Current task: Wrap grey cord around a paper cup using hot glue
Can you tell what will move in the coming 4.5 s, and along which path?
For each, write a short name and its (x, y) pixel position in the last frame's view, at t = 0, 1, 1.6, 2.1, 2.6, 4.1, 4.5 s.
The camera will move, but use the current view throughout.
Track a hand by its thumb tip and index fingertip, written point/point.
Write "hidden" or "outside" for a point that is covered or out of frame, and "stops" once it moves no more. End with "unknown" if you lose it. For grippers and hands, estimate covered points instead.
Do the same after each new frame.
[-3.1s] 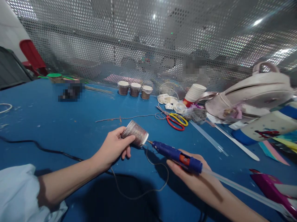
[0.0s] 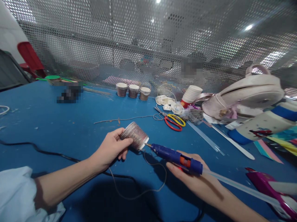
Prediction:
cord-wrapped paper cup: (135, 136) (135, 136) (129, 134) (131, 138) (132, 146) (136, 150) (138, 151)
blue hot glue gun: (177, 159) (183, 147) (172, 136) stops
grey cord: (140, 195) (140, 195) (140, 195) (134, 195) (129, 197) (135, 192) (141, 187)
left hand: (134, 138)/(132, 139) (133, 139)/(131, 140) (129, 138)/(126, 139) (130, 143)/(126, 145) (131, 150)/(129, 152) (135, 156)/(134, 155) (135, 162)/(131, 165)
right hand: (167, 162)/(179, 172) (171, 149)/(178, 161) (182, 152)/(194, 161) (136, 159)/(139, 150) (146, 156)/(144, 159) (153, 158)/(150, 161) (155, 162)/(153, 164)

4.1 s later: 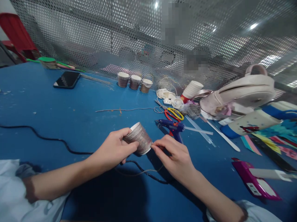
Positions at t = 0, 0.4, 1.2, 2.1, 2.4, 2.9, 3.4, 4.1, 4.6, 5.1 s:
cord-wrapped paper cup: (139, 139) (141, 139) (131, 128) (132, 123) (132, 121) (133, 121) (133, 122) stops
blue hot glue gun: (172, 127) (172, 127) (172, 127) (174, 139) (175, 146) (168, 147) (167, 149) (169, 149) (173, 148) (176, 150)
grey cord: (139, 174) (144, 170) (138, 174) (139, 185) stops
left hand: (138, 144)/(137, 143) (139, 149)/(134, 151) (127, 137)/(131, 136) (131, 133)/(129, 131) (133, 131)/(129, 127) (134, 132)/(129, 128) (133, 132)/(128, 129) (133, 132)/(128, 130) (135, 133)/(130, 128) (135, 132)/(132, 127)
right hand: (155, 146)/(152, 149) (157, 149)/(154, 152) (150, 154)/(148, 152) unknown

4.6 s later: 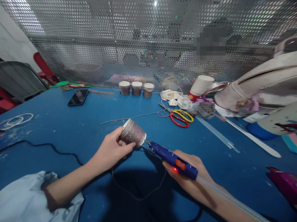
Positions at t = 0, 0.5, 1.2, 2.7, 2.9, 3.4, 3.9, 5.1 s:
cord-wrapped paper cup: (134, 133) (134, 134) (134, 134) (140, 140) (141, 144) (143, 147) stops
blue hot glue gun: (173, 160) (175, 164) (176, 161) (177, 137) stops
grey cord: (141, 199) (141, 199) (141, 199) (145, 188) stops
left hand: (134, 144)/(130, 139) (135, 143)/(132, 137) (136, 143)/(132, 136) (141, 153)/(134, 151) (142, 155)/(137, 152) (144, 159)/(138, 155) (144, 159)/(138, 155) (143, 160)/(135, 157)
right hand: (166, 162)/(170, 170) (166, 163)/(174, 174) (166, 161)/(176, 171) (151, 160)/(153, 158) (155, 158)/(154, 162) (157, 156)/(154, 160) (156, 158)/(154, 161) (160, 155)/(157, 158)

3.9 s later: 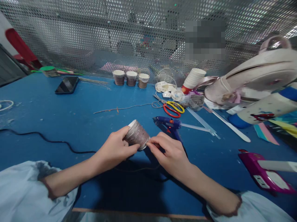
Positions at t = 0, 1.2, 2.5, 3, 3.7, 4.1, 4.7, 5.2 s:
cord-wrapped paper cup: (137, 135) (138, 135) (132, 132) (131, 128) (129, 124) stops
blue hot glue gun: (169, 123) (169, 123) (169, 123) (169, 124) (166, 146) (163, 149) (163, 151) (166, 149)
grey cord: (139, 170) (140, 170) (137, 178) stops
left hand: (138, 145)/(132, 142) (137, 146)/(129, 143) (131, 139)/(131, 133) (132, 135)/(130, 131) (131, 131)/(127, 128) stops
right hand: (150, 143)/(148, 146) (153, 141)/(151, 143) (160, 152)/(156, 146) (169, 133)/(167, 130) (159, 149)/(162, 152) (158, 152)/(159, 154) (159, 155)/(158, 155) (160, 152)/(162, 156)

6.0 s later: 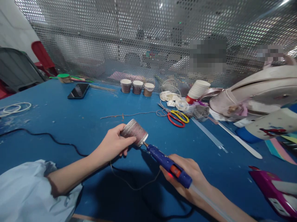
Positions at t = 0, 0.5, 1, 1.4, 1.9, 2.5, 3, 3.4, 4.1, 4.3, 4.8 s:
blue hot glue gun: (169, 166) (168, 168) (175, 163) (178, 162) (180, 159) (170, 169) (180, 158) (181, 158) (180, 163) (183, 157) (183, 158)
right hand: (165, 169)/(165, 170) (165, 172)/(166, 172) (167, 163)/(174, 173) (168, 163)/(179, 174) (169, 161)/(181, 172) (163, 171)/(167, 178) (170, 160)/(181, 171) (169, 161)/(182, 172) (170, 164)/(183, 176) (172, 160)/(184, 171) (172, 161)/(185, 172)

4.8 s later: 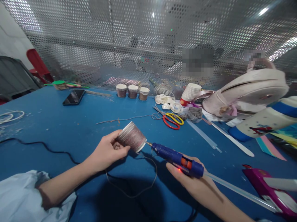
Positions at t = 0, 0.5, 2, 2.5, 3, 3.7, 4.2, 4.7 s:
cord-wrapped paper cup: (132, 137) (132, 137) (127, 133) (125, 133) (124, 133) (126, 137) stops
blue hot glue gun: (178, 160) (177, 163) (168, 136) (164, 136) stops
grey cord: (136, 195) (136, 195) (136, 195) (136, 195) (130, 192) (127, 190) (126, 191) (126, 188)
left hand: (131, 148)/(129, 141) (130, 146)/(129, 139) (128, 140)/(125, 137) (126, 140)/(123, 136) (125, 140)/(121, 137) (127, 144)/(123, 142) (128, 145)/(124, 143) (128, 147)/(125, 144)
right hand: (166, 163)/(180, 174) (166, 165)/(179, 175) (170, 141)/(173, 145) (138, 143)/(141, 141) (133, 147)/(134, 144) (136, 146)/(133, 148) (138, 145)/(135, 147) (140, 145)/(138, 146)

